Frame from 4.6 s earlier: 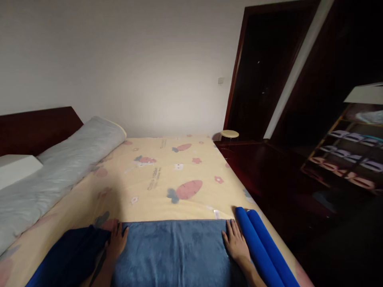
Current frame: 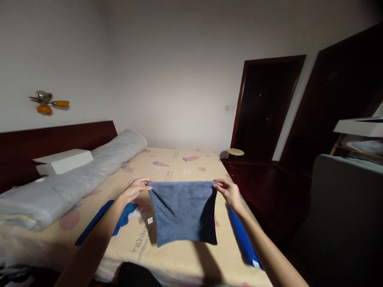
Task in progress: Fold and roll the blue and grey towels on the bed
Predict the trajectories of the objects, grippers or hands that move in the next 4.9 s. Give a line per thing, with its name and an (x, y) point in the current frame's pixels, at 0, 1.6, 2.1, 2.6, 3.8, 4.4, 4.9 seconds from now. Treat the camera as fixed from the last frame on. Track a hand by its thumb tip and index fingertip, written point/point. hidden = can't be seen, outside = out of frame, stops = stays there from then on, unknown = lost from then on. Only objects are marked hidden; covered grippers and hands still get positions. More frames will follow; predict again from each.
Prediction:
grey-blue towel with white lettering: (183, 211) (184, 195) (186, 230) stops
left hand: (153, 187)/(153, 182) (156, 205)/(155, 205) (153, 257)/(156, 259) (158, 259)/(155, 258) (174, 250)/(174, 237) stops
right hand: (212, 185)/(213, 182) (216, 202)/(216, 204) (224, 265)/(220, 266) (220, 273)/(215, 268) (194, 245)/(193, 233) (196, 239)/(198, 229) (177, 236)/(175, 227)

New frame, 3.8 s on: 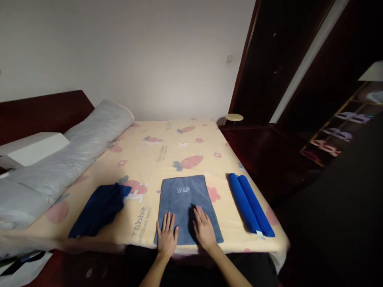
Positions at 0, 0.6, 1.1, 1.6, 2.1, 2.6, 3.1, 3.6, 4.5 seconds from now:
left hand: (175, 227)/(175, 214) (175, 227)/(174, 214) (175, 227)/(174, 215) (175, 227)/(175, 214) (181, 208)/(184, 198) (172, 208)/(172, 198) stops
right hand: (195, 220)/(194, 209) (197, 213)/(197, 203) (177, 216)/(174, 206) (195, 206)/(195, 197) (186, 212)/(182, 202) (198, 202)/(199, 193) (180, 206)/(179, 196) (202, 193)/(202, 187) (177, 204)/(174, 195)

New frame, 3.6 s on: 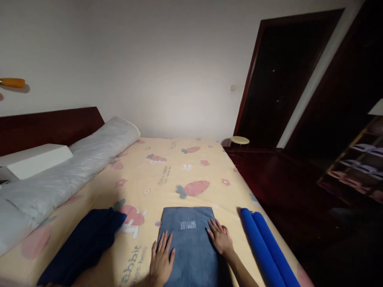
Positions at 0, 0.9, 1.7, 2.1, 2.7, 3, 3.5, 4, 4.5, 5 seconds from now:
left hand: (171, 248)/(172, 234) (171, 249)/(172, 235) (168, 250)/(171, 235) (183, 232)/(187, 219) (173, 220)/(171, 209) (173, 220)/(171, 210) (183, 219)/(185, 208) (171, 217)/(171, 206) (189, 243)/(192, 229) (168, 259)/(170, 243)
right hand: (208, 230)/(208, 221) (178, 244)/(174, 230) (202, 220)/(204, 210) (186, 234)/(182, 222) (203, 218)/(207, 208) (203, 218)/(207, 208) (192, 220)/(191, 210) (203, 218)/(209, 208) (192, 242)/(192, 227) (211, 256)/(213, 240)

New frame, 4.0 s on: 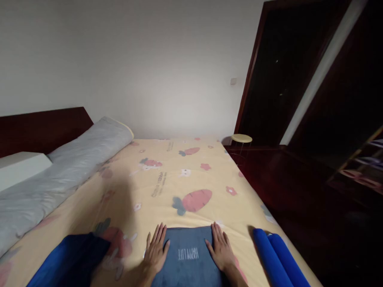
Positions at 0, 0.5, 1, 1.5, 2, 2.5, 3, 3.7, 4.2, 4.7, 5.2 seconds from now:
left hand: (167, 239)/(166, 225) (190, 279)/(192, 260) outside/(164, 284) outside outside outside outside outside outside outside outside
right hand: (207, 240)/(212, 225) (193, 278)/(193, 256) outside/(220, 273) outside outside outside outside outside outside outside outside

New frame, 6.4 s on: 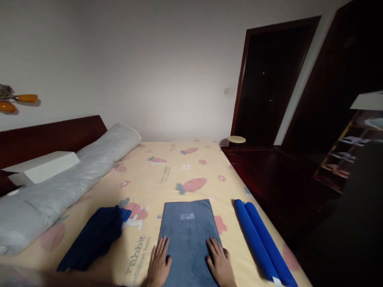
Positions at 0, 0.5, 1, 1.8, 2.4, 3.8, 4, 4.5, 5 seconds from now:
left hand: (165, 259)/(169, 239) (183, 257)/(189, 233) (169, 247)/(171, 234) (164, 241)/(168, 228) (177, 218)/(177, 209) unknown
right hand: (209, 255)/(206, 241) (193, 254)/(188, 236) (209, 248)/(208, 235) (213, 242)/(209, 228) (193, 222)/(189, 212) unknown

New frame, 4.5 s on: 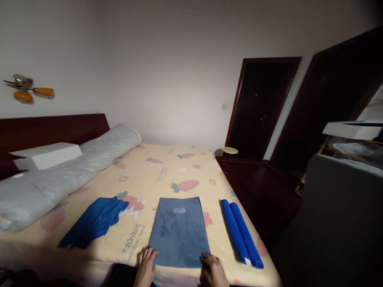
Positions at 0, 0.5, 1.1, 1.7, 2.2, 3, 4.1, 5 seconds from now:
left hand: (148, 269)/(158, 255) (144, 261)/(151, 257) (146, 252)/(148, 252) (146, 251)/(145, 255) (146, 250)/(149, 246) (184, 274)/(186, 251) (152, 250)/(152, 238) (169, 266)/(173, 251)
right hand: (207, 270)/(199, 260) (206, 256)/(205, 259) (206, 253)/(207, 257) (210, 255)/(211, 258) (211, 256)/(209, 258) (190, 256)/(188, 247) (200, 268)/(200, 255) (206, 266)/(201, 254)

